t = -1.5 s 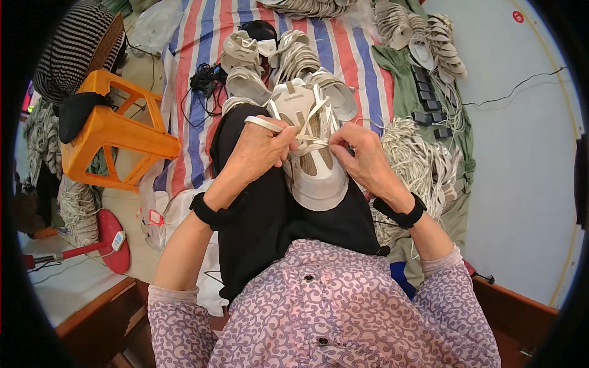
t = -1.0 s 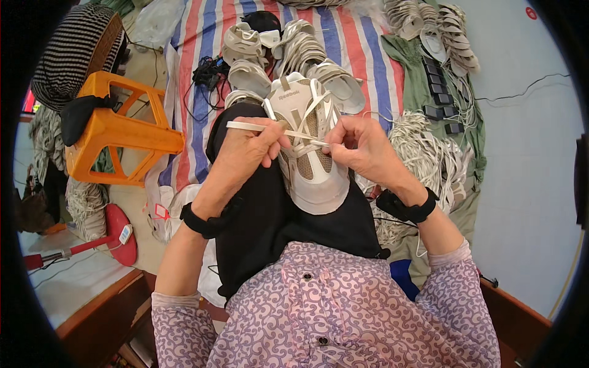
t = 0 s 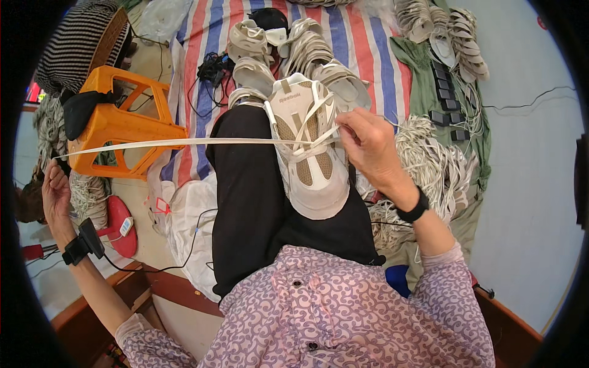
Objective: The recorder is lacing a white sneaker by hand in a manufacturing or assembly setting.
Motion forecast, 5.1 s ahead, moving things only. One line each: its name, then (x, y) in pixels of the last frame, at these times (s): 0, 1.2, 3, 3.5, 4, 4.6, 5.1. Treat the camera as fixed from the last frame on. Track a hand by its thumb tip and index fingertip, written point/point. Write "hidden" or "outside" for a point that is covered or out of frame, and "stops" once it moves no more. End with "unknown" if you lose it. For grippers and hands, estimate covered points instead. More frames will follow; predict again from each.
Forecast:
white sneaker upper: (308, 147) (307, 152) (302, 152) (308, 134) (303, 115) (305, 152) (304, 153)
white flat shoelace: (294, 143) (292, 147) (281, 135) (304, 122) (303, 109) (302, 146) (302, 149)
left hand: (50, 166)/(54, 161) (219, 135)/(229, 120) unknown
right hand: (341, 131)/(340, 123) (315, 123)/(308, 116) (327, 149)/(316, 146) unknown

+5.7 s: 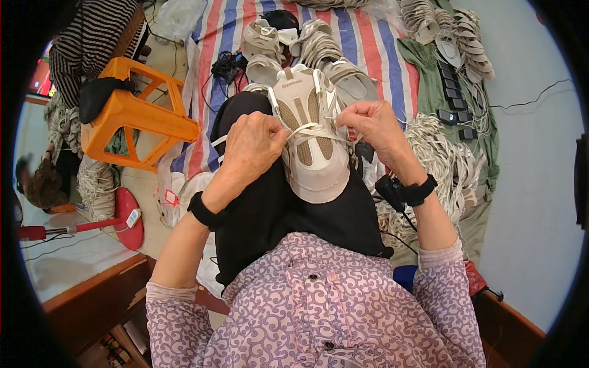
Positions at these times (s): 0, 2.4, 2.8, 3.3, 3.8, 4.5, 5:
white flat shoelace: (310, 132) (326, 138) (323, 138) (308, 126) (288, 133) (294, 134) (306, 133)
left hand: (283, 130)/(271, 134) (314, 114)/(317, 105) (317, 120)/(316, 119) (228, 74)/(228, 73) (175, 121)/(174, 123) (171, 127)/(171, 128) (81, 173)/(79, 173)
right hand: (340, 121)/(337, 126) (337, 122)/(338, 121) (339, 122)/(341, 125) (395, 70)/(396, 65) (314, 133)/(316, 126) (314, 126)/(323, 124) (335, 117)/(345, 126)

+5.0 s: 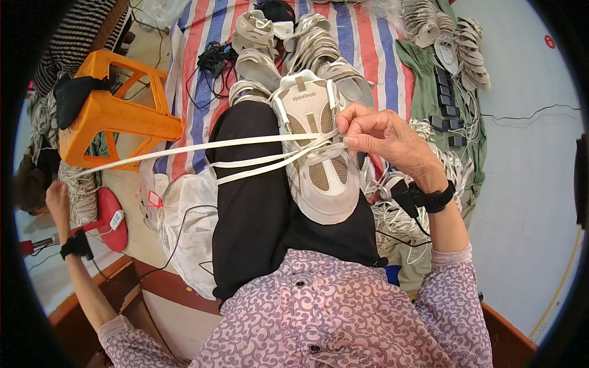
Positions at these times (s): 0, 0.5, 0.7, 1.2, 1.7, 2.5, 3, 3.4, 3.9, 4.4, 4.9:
white sneaker upper: (318, 147) (318, 148) (320, 149) (318, 151) (315, 152) (315, 148) (311, 150) (309, 149) (311, 148) (307, 175) (298, 132)
white flat shoelace: (304, 144) (304, 144) (306, 145) (307, 146) (314, 140) (310, 142) (303, 143) (305, 141) (308, 138) (304, 165) (296, 124)
left hand: (61, 181)/(59, 181) (31, 223)/(31, 233) (55, 161)/(55, 152) (273, 157)/(269, 165) (271, 155)/(270, 154) (282, 135)/(283, 127) (276, 132)/(267, 128) (258, 155)/(250, 164) (66, 215)/(66, 198) unknown
right hand: (347, 144)/(355, 151) (330, 133)/(335, 129) (334, 134)/(337, 130) (325, 127)/(327, 129) (411, 69)/(405, 66) (330, 143)/(333, 133) (328, 143)/(332, 136) (338, 121)/(347, 129) (406, 121)/(407, 121) (497, 154)/(495, 139) (485, 211)/(481, 208)

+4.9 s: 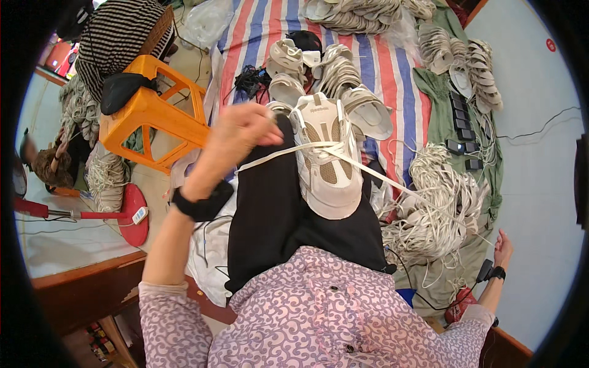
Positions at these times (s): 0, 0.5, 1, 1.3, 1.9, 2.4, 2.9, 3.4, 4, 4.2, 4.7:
white flat shoelace: (325, 148) (323, 151) (324, 149) (326, 150) (316, 153) (319, 149) (333, 152) (330, 147) (313, 148) (313, 147) (322, 147)
left hand: (272, 116)/(275, 124) (296, 149)/(290, 155) (300, 146)/(290, 148) (300, 145)/(289, 148) (299, 146)/(291, 156) (294, 136)/(293, 139) (330, 129)/(332, 123) (313, 122)/(315, 120) (222, 115)/(223, 114) (215, 117)/(216, 116) (95, 157)/(93, 158)
right hand: (505, 232)/(501, 229) (410, 156)/(407, 158) (358, 142)/(356, 143) (352, 139)/(352, 141) (318, 138)/(315, 135) (334, 126)/(330, 124) (349, 140)/(352, 142) (390, 119)/(390, 121) (340, 151)/(338, 144) (338, 142)/(338, 138) (349, 133)/(345, 129)

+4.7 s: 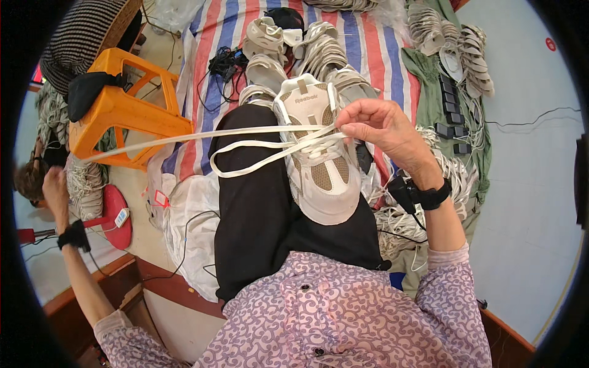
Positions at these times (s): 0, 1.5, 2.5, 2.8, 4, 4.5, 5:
white sneaker upper: (318, 151) (317, 151) (319, 149) (318, 148) (332, 169) (318, 151) (315, 152)
white flat shoelace: (307, 139) (315, 135) (316, 136) (314, 134) (331, 154) (310, 133) (311, 138)
left hand: (60, 170)/(59, 171) (281, 155)/(283, 148) (290, 132)/(281, 149) (269, 140)/(257, 161) unknown
right hand: (345, 128)/(339, 123) (473, 84)/(474, 84) (351, 122)/(350, 115) (367, 115)/(366, 110) (484, 149)/(482, 144) (346, 123)/(341, 118) (344, 121)/(337, 117)

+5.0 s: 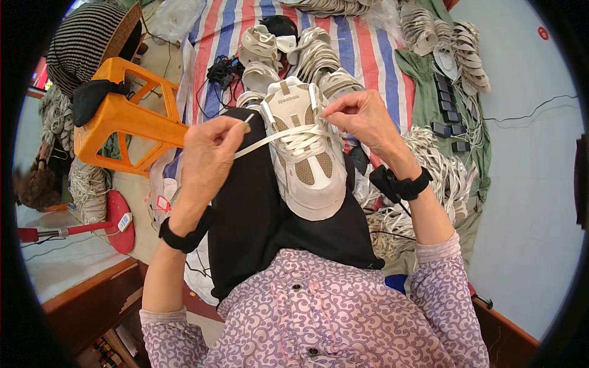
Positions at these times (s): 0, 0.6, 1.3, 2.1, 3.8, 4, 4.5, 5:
white flat shoelace: (298, 136) (291, 144) (294, 148) (312, 141) (289, 135) (289, 137) (296, 136) (291, 142)
left hand: (241, 124)/(245, 131) (272, 140)/(266, 142) (269, 140)/(262, 140) (304, 112)/(307, 106) (239, 110)/(239, 111) (239, 105)/(239, 105) (170, 66)/(166, 68) (57, 131)/(53, 135)
right hand: (331, 119)/(324, 116) (290, 126)/(288, 120) (290, 132)/(286, 126) (337, 120)/(339, 122) (319, 131)/(314, 122) (324, 135)/(318, 130) (351, 126)/(340, 123) (326, 117)/(318, 115)

